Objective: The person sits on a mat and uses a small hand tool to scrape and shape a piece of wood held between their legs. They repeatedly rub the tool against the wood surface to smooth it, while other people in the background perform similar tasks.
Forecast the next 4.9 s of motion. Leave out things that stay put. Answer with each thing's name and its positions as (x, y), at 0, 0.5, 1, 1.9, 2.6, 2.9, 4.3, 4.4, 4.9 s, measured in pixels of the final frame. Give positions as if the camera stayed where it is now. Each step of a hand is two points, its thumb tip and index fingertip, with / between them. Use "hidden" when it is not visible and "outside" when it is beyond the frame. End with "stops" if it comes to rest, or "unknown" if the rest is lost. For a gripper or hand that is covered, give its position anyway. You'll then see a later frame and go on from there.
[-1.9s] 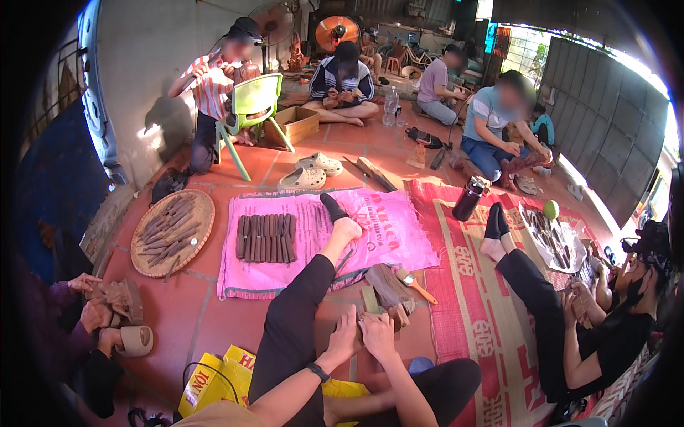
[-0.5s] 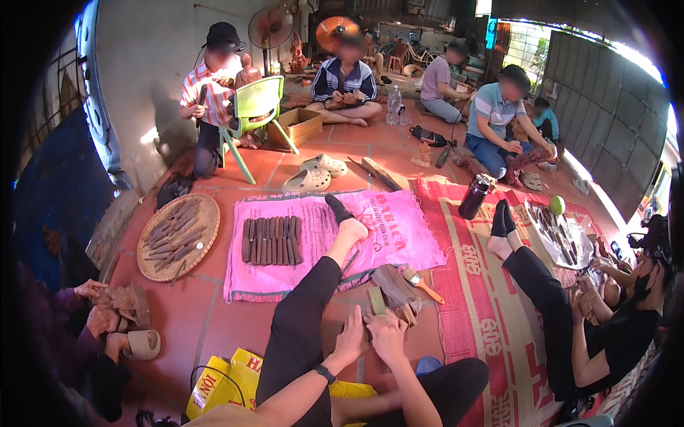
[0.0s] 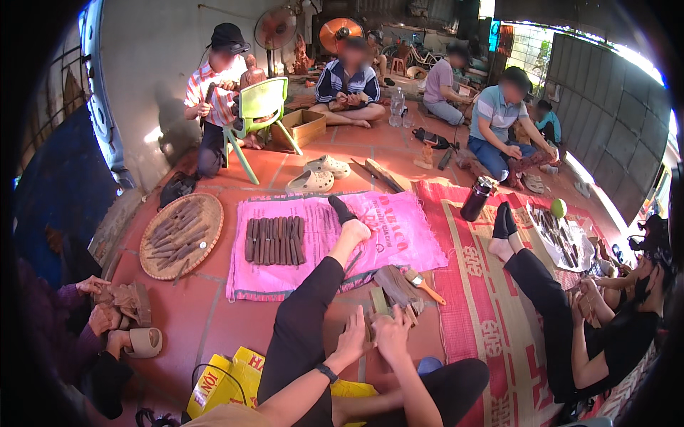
right hand: (377, 325)/(377, 319) (383, 323)/(381, 316) (378, 326)/(376, 323) (382, 318)/(382, 318) (378, 322)/(376, 315) (389, 318)/(389, 311) (386, 319)/(385, 317) (381, 321)/(380, 319) (371, 324)/(371, 326)

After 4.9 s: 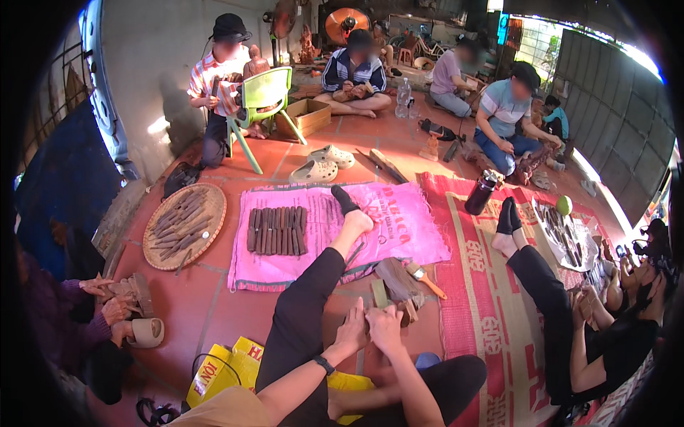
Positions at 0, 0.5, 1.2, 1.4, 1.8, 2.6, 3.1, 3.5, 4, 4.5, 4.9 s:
small carved wooden piece: (366, 323) (372, 316) (377, 319) (379, 320) (373, 321) (371, 322) (373, 315) (385, 325) (376, 320) (367, 316) (365, 320)
small piece of sandpaper: hidden hidden hidden hidden (394, 306) (395, 307) (409, 308) (413, 306) (414, 302) (391, 305) (377, 309)
left hand: (373, 336)/(357, 298) (373, 331)/(358, 297) (378, 327)/(364, 294) (377, 330)/(364, 298) (374, 337)/(359, 297) (372, 339)/(362, 301) (367, 325)/(352, 299) (383, 343)/(370, 308) (375, 338)/(361, 303) (371, 330)/(352, 299) (367, 333)/(359, 305)
right hand: (370, 316)/(370, 318) (381, 308)/(381, 306) (385, 308)/(384, 300) (392, 309)/(389, 307) (388, 316)/(388, 307) (389, 314)/(390, 303) (408, 315)/(402, 316) (411, 311)/(405, 313) (414, 308)/(409, 306) (389, 313)/(391, 305) (381, 314)/(380, 307)

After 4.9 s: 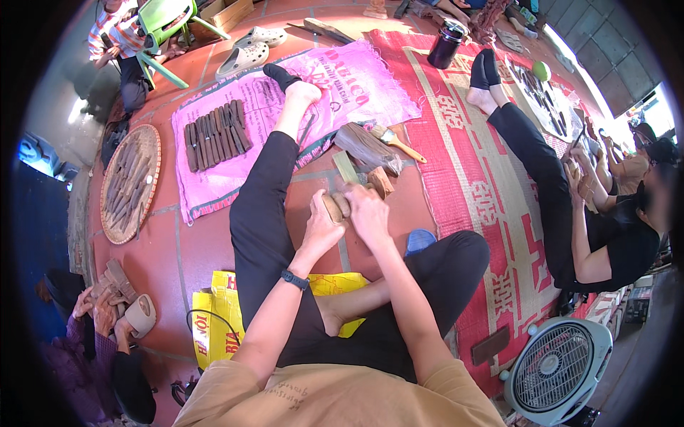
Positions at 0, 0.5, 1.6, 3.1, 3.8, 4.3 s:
small piece of sandpaper: (346, 190) (331, 188) hidden hidden hidden hidden
right hand: (352, 194)/(349, 186) (347, 196)/(346, 197) (337, 200)/(338, 199) (328, 190)/(331, 191) stops

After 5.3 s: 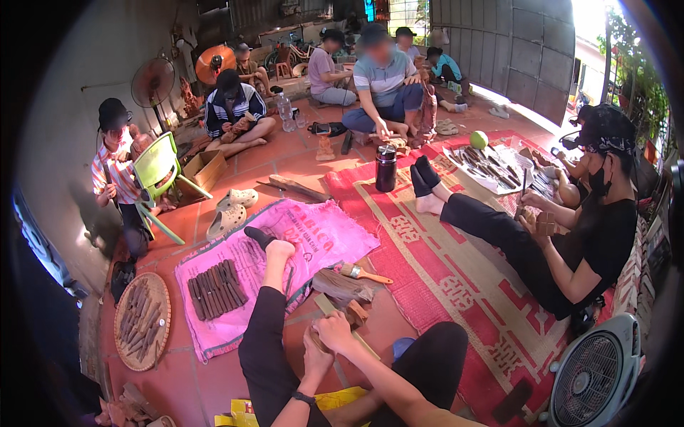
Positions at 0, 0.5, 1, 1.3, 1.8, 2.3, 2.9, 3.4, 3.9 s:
left hand: (335, 344)/(307, 325) (333, 343)/(307, 323) (332, 343)/(306, 324) (336, 343)/(310, 325) (336, 344)/(311, 321) (330, 337)/(306, 318) (314, 318)/(306, 316) (316, 318)/(307, 318) (319, 324)/(304, 321)
right hand: (315, 325)/(318, 326) (315, 323)/(317, 322) (312, 323)/(316, 324) (316, 324)/(318, 323) (325, 321)/(326, 319) (323, 327)/(324, 320) (322, 319)/(318, 309) (329, 323)/(324, 313) (326, 324)/(321, 315)

